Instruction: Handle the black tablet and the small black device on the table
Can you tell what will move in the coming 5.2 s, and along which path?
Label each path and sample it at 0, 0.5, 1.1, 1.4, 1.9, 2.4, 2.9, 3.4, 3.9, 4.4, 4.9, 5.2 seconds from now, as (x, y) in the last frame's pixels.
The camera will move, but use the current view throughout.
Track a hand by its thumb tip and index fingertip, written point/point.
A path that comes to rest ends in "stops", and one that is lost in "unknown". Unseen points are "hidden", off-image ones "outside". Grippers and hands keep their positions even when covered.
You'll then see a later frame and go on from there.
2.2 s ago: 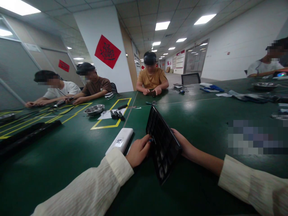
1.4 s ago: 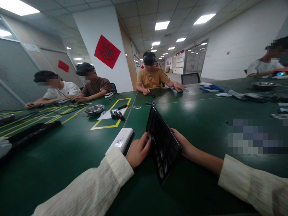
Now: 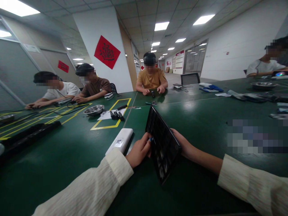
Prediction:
black tablet: (162, 144) (162, 144) (162, 144) (158, 144) (157, 145) (159, 144) (160, 144) (160, 144) (159, 145) (157, 144) (157, 141) (159, 142)
left hand: (152, 140)/(152, 144) (150, 141)/(152, 144) (152, 140)/(153, 145) (152, 138)/(150, 146) (150, 140)/(151, 140) (150, 140)/(151, 145) (151, 140)/(151, 143) (151, 140)/(149, 149) (150, 139)/(149, 145) (153, 138)/(155, 144) (155, 130)/(159, 140) (154, 134)/(158, 142)
right hand: (169, 134)/(164, 132) (169, 133)/(164, 132) (168, 133)/(164, 131) (169, 132)/(165, 132) (169, 133)/(165, 132) (169, 134)/(164, 131) (168, 134)/(164, 131) (168, 135)/(163, 132) (168, 135)/(164, 133) (170, 134)/(167, 132) (172, 129)/(168, 128) (172, 130)/(167, 130)

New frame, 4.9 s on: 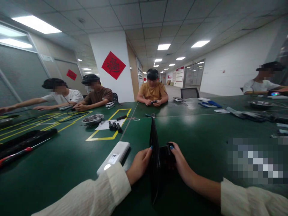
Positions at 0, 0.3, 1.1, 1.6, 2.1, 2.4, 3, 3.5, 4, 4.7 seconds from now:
left hand: (153, 147)/(157, 157) (152, 150)/(156, 160) (151, 151)/(153, 156) (151, 150)/(155, 159) (151, 150)/(153, 154) (150, 152)/(152, 154) (152, 151)/(155, 159) (151, 150)/(153, 157) (152, 150)/(154, 162) (152, 151)/(154, 158)

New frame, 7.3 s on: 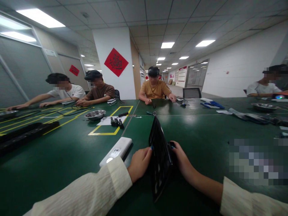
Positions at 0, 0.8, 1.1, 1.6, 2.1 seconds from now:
left hand: (152, 147)/(154, 158) (153, 148)/(154, 158) (152, 147)/(153, 152) (152, 147)/(153, 159) (152, 148)/(153, 157)

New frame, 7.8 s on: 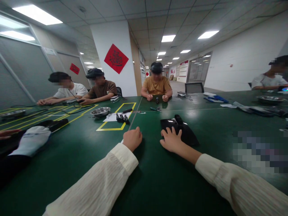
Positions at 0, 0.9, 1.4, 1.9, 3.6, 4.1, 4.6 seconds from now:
black tablet: (180, 132) (220, 121) (231, 122) stops
small black device: (179, 121) (220, 113) (234, 114) (234, 114) hidden hidden (220, 107)
right hand: (162, 140)/(162, 135) (206, 122)/(202, 118) (217, 121)/(214, 120) (219, 123)/(221, 121) unknown

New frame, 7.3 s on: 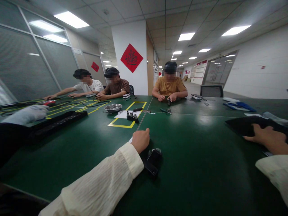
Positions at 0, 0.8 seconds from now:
black tablet: (256, 129) (198, 138)
right hand: (244, 130)/(254, 126) (181, 144)/(188, 130)

